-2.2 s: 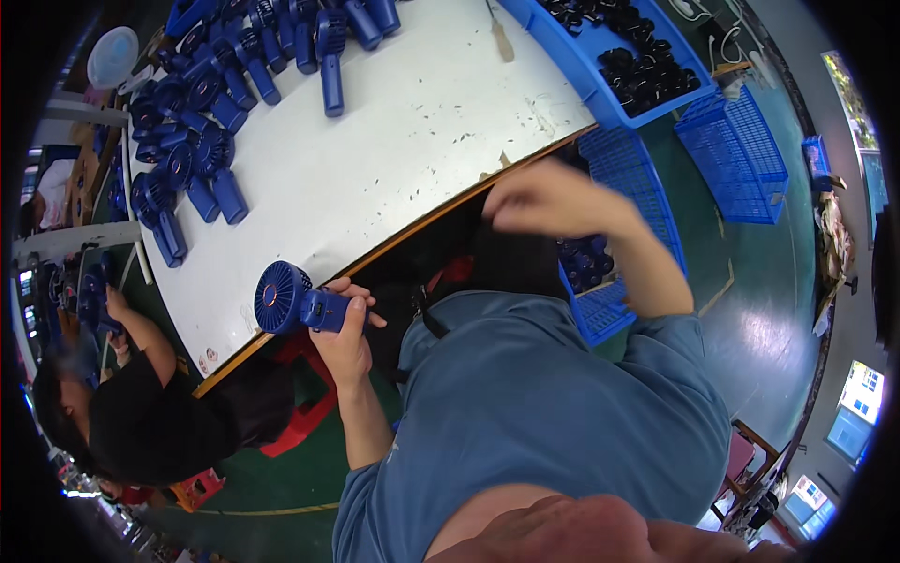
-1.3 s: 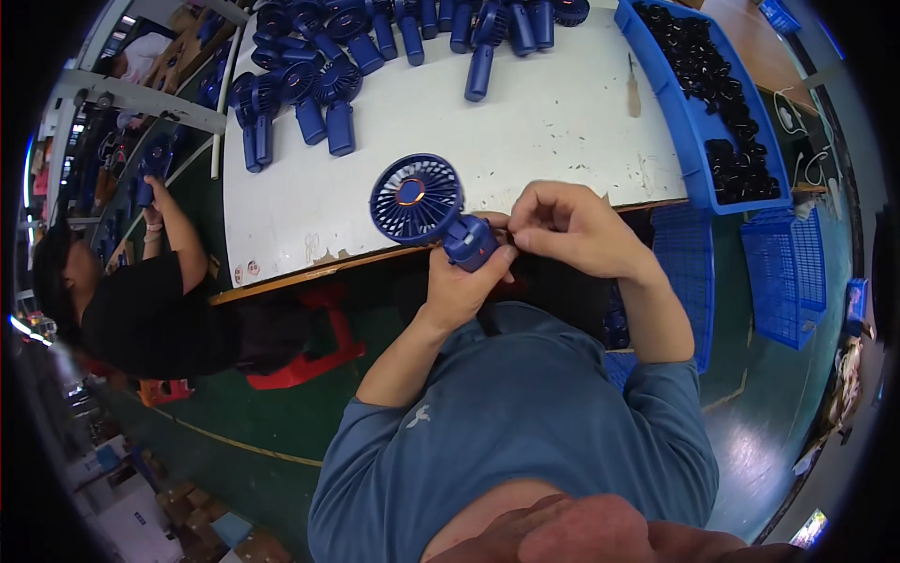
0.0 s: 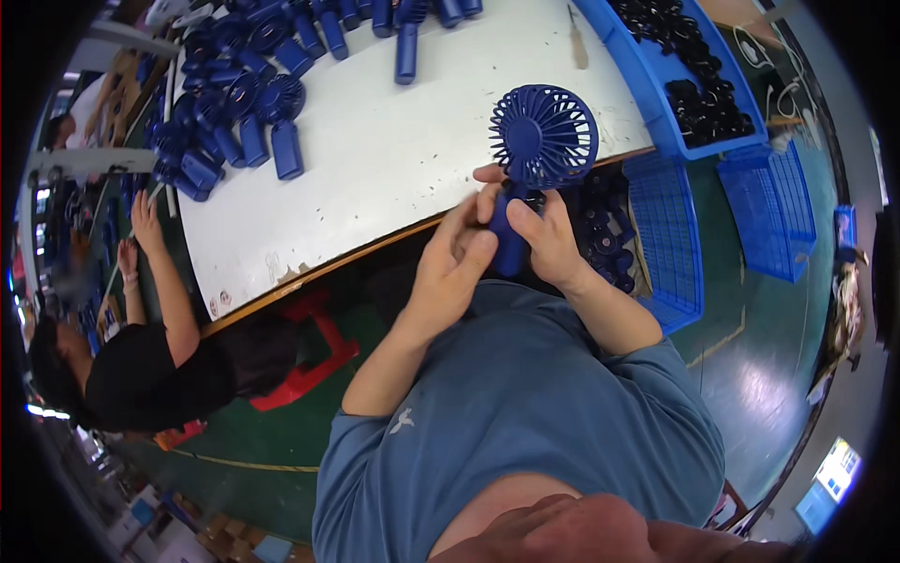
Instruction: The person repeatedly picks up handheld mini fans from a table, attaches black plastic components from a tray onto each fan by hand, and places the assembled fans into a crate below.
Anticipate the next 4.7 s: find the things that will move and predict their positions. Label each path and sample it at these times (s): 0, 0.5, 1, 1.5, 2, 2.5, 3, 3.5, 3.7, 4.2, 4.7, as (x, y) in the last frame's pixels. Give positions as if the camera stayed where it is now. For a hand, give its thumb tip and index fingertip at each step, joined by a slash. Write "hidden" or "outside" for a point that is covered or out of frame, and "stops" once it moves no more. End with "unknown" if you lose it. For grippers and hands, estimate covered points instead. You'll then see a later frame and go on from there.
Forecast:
blue handheld mini fan: (532, 166) (655, 213) (611, 217) hidden hidden hidden hidden hidden hidden hidden hidden
blue handheld mini fan: (284, 120) (284, 120) (289, 103) (451, 198) (467, 177) (399, 172) (393, 173) (409, 168) (409, 172) (390, 196) (408, 230)
small black plastic component: hidden hidden hidden hidden hidden hidden hidden hidden hidden (480, 202) (432, 215)
left hand: (497, 237)/(472, 184) (322, 153)/(290, 137) (312, 126)/(264, 116) (450, 209)/(421, 163) (470, 225)/(494, 178) (462, 223)/(454, 192) (460, 227)/(459, 191) (475, 222)/(472, 188) (481, 219)/(480, 200) (457, 203)/(460, 183) (445, 226)/(484, 233)
right hand: (509, 210)/(483, 177) (641, 224)/(628, 200) (608, 230)/(610, 228) (483, 256)/(478, 236) (524, 204)/(522, 179) (695, 85)/(689, 73) (696, 68)/(690, 55) (697, 69)/(691, 57) (692, 63)/(687, 47) (491, 207)/(469, 178) (457, 213)/(428, 197)

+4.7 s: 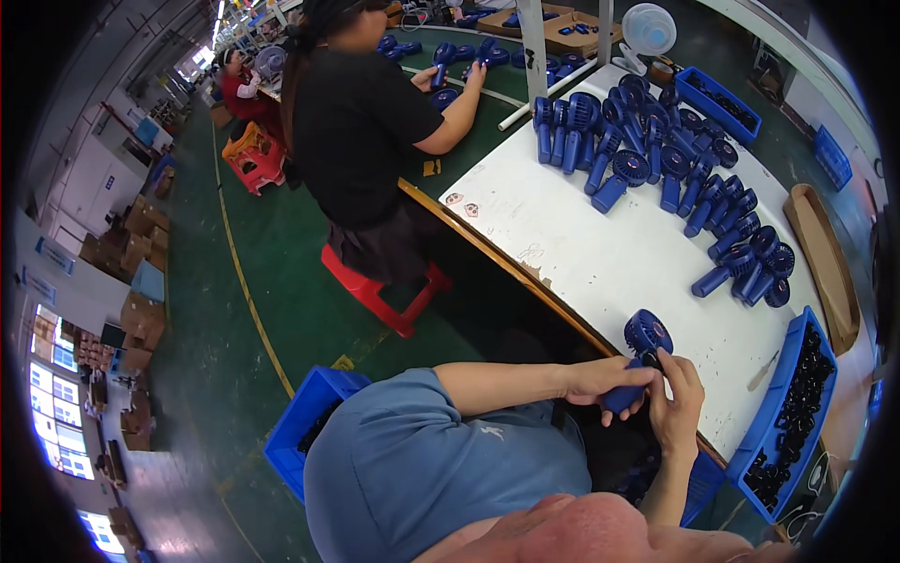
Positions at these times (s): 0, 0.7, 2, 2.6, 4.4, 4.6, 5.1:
blue handheld mini fan: (641, 352) (679, 372) (632, 487) hidden hidden hidden hidden
blue handheld mini fan: (622, 177) (622, 177) (625, 167) (665, 360) (658, 344) (657, 337) (657, 478)
left hand: (651, 373)/(646, 398) (662, 403)/(671, 350) (625, 196)/(618, 158) (665, 352)/(666, 327) (659, 349)/(663, 376) (661, 341)/(671, 360) (629, 200)/(603, 159)
right hand: (656, 375)/(662, 352) (646, 399)/(663, 374) (614, 492)/(615, 493) (629, 400)/(641, 386) (657, 364)/(671, 339) (634, 376)/(665, 345) (635, 488)/(645, 492)

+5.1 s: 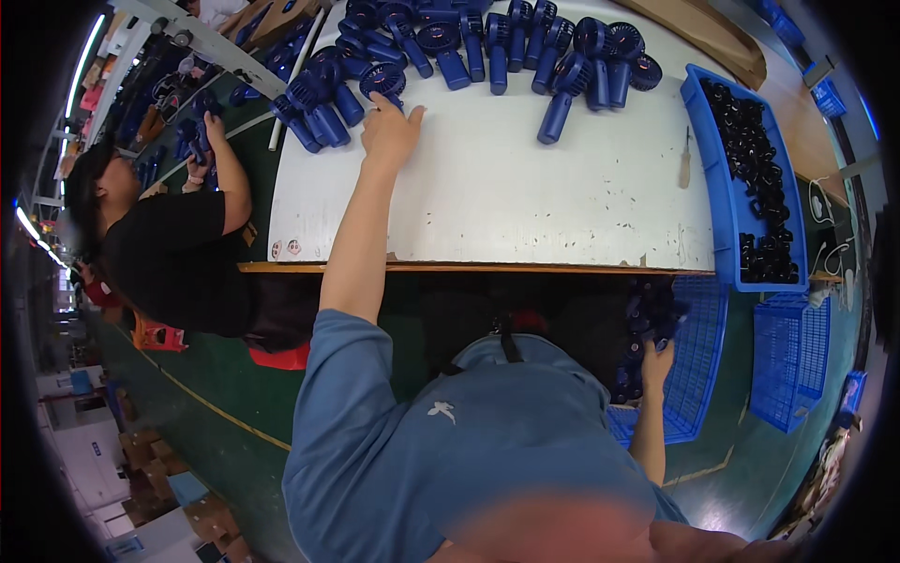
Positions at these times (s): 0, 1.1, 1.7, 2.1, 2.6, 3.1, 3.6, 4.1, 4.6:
blue handheld mini fan: (382, 89) (599, 239) (577, 221) (578, 261) (560, 231) (651, 329) hidden hidden hidden
blue handheld mini fan: (318, 106) (318, 106) (318, 106) (318, 106) (318, 106) (312, 102) (341, 93) (521, 259) (551, 242)
small black plastic component: hidden hidden (617, 240) (563, 253) hidden hidden hidden hidden hidden
left hand: (422, 110)/(371, 96) (574, 284)/(597, 261) (576, 256)/(579, 231) (567, 297)/(575, 290) (572, 263)/(585, 249) (347, 118)/(304, 115) (348, 135)/(318, 118) (500, 249)/(487, 207) (519, 253)/(588, 246)
right hand: (648, 338)/(661, 333) (677, 223)/(673, 212) (626, 248)/(627, 205) (575, 270)/(572, 243) (552, 293)/(572, 245) (643, 340)/(651, 337) (616, 310)/(615, 299) (520, 292)/(515, 271) (547, 313)/(555, 285)

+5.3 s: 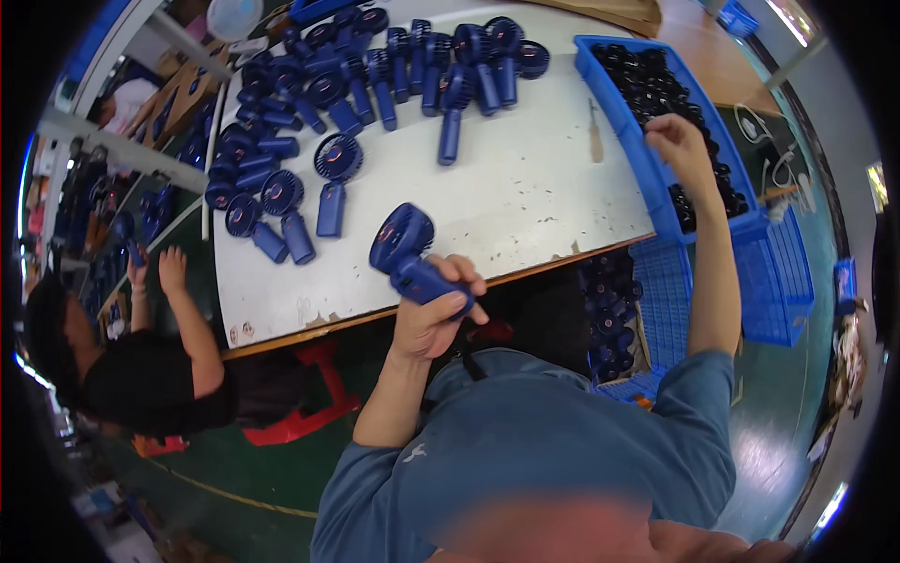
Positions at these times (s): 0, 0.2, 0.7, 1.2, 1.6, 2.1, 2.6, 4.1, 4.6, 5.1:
blue handheld mini fan: (413, 256) (418, 245) (436, 270) (441, 268) (617, 291) hidden hidden hidden hidden hidden
blue handheld mini fan: (335, 176) (335, 176) (335, 176) (335, 176) (335, 176) (373, 201) (483, 250) (434, 267) (444, 258) (630, 284)
small black plastic component: hidden (503, 260) (462, 268) hidden hidden hidden hidden hidden hidden hidden
left hand: (461, 295)/(461, 266) (480, 265)/(473, 246) (485, 300)/(490, 281) (451, 262)/(486, 254) (415, 193)/(361, 157) (403, 220)/(378, 202) (451, 249)/(518, 245) (478, 286)/(483, 268) (448, 256)/(483, 244) (320, 211)/(275, 196)
right hand: (650, 146)/(648, 137) (525, 262)/(517, 249) (483, 282)/(469, 259) (471, 310)/(463, 255) (585, 322)/(594, 293) (606, 305)/(608, 300) (480, 313)/(492, 285) (488, 276)/(477, 254) (470, 303)/(456, 256) (612, 304)/(621, 292)

